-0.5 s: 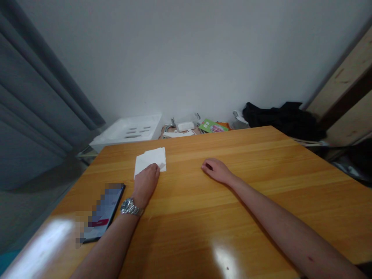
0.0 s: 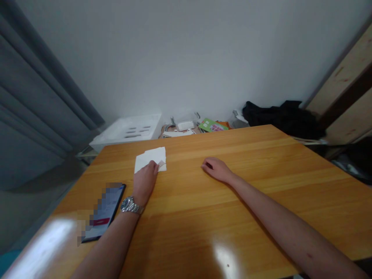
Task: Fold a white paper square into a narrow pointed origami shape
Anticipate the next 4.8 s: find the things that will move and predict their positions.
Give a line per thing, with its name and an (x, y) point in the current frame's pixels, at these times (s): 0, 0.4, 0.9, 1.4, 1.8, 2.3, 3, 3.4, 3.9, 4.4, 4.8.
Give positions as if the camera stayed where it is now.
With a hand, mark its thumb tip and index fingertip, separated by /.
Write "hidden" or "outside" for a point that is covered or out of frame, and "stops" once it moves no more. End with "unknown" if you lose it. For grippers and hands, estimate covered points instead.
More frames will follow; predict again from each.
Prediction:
white paper square: (152, 158) (152, 157) (187, 171) (189, 177) (192, 178) stops
left hand: (158, 166)/(155, 169) (160, 164)/(160, 164) (192, 190)/(196, 185) (201, 197)/(201, 194) (192, 183)/(190, 171) (193, 187)/(187, 169) (191, 186)/(186, 169) (191, 186)/(186, 168) (192, 186)/(187, 169) (194, 187)/(187, 169) (190, 183)/(186, 168)
right hand: (203, 166)/(205, 169) (203, 166)/(205, 169) (207, 160)/(206, 163) (201, 170)/(196, 166) (199, 177)/(193, 168) (196, 181)/(192, 167) (195, 184)/(195, 166) unknown

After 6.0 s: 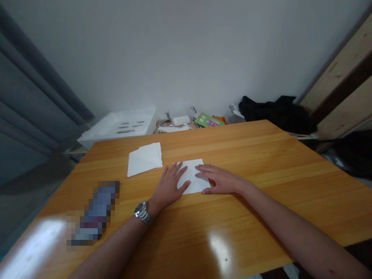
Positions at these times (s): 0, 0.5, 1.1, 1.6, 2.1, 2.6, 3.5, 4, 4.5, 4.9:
left hand: (188, 182)/(187, 168) (193, 194)/(190, 171) (191, 187)/(190, 172) (188, 180)/(188, 171) (186, 178)/(186, 168) (187, 179)/(186, 169) (185, 177)/(184, 172) stops
right hand: (204, 194)/(196, 176) (203, 186)/(199, 180) (204, 179)/(198, 174) (205, 174)/(201, 171) (203, 174)/(201, 172) (204, 176)/(199, 167) (203, 173)/(200, 169) (205, 171)/(202, 168) stops

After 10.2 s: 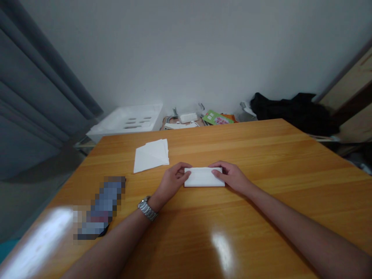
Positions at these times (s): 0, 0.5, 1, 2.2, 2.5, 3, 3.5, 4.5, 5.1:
white paper square: (203, 177) (203, 177) (202, 180) (206, 189) (207, 180) (207, 182) (210, 191) (209, 183) (209, 183)
left hand: (191, 173)/(191, 169) (190, 173)/(192, 169) (191, 172)/(192, 169) (197, 178)/(199, 178) (195, 172)/(194, 170) (194, 171)/(193, 174) (197, 176)/(197, 178) (193, 169)/(195, 172) (193, 167)/(197, 170)
right hand: (213, 172)/(209, 168) (212, 172)/(210, 169) (211, 174)/(208, 171) (207, 179)/(206, 182) (210, 173)/(210, 177) (210, 173)/(211, 178) (208, 178)/(209, 183) (210, 171)/(211, 177) (209, 171)/(211, 177)

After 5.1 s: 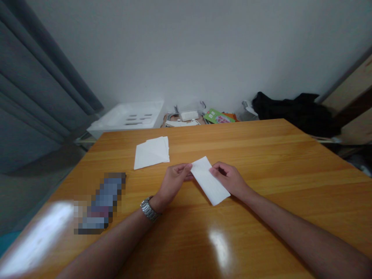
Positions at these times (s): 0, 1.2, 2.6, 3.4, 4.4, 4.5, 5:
white paper square: (209, 181) (207, 180) (208, 177) (209, 174) (210, 170) stops
left hand: (194, 165)/(197, 168) (198, 169)/(199, 173) (201, 174)/(201, 178) (203, 176)/(201, 179) (205, 180)/(203, 184) stops
right hand: (210, 169)/(212, 175) (211, 170)/(212, 175) (213, 167)/(214, 173) (214, 165)/(215, 171) (217, 162)/(218, 169) stops

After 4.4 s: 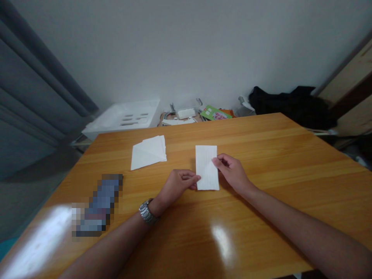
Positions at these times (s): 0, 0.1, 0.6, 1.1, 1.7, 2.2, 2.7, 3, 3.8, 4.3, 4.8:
white paper square: (207, 167) (207, 168) (208, 165) (210, 169) (213, 179) (200, 163) (200, 162) (202, 164) (196, 167) (195, 167) (199, 167)
left hand: (202, 177)/(200, 182) (203, 177)/(200, 182) (204, 179)/(200, 183) (196, 172)/(193, 183) (199, 188)/(205, 179) (196, 182)/(199, 170) (197, 187)/(200, 171) (198, 191)/(199, 173) (191, 195)/(194, 176) (188, 194)/(192, 177) (193, 195)/(196, 177)
right hand: (213, 159)/(215, 166) (214, 159)/(215, 166) (215, 158)/(216, 163) (214, 159)/(212, 164) (211, 168)/(207, 169) (206, 181)/(200, 167) (205, 189)/(199, 167) (204, 192)/(198, 171) (216, 191)/(208, 172) (219, 191)/(212, 170) (208, 196)/(199, 175)

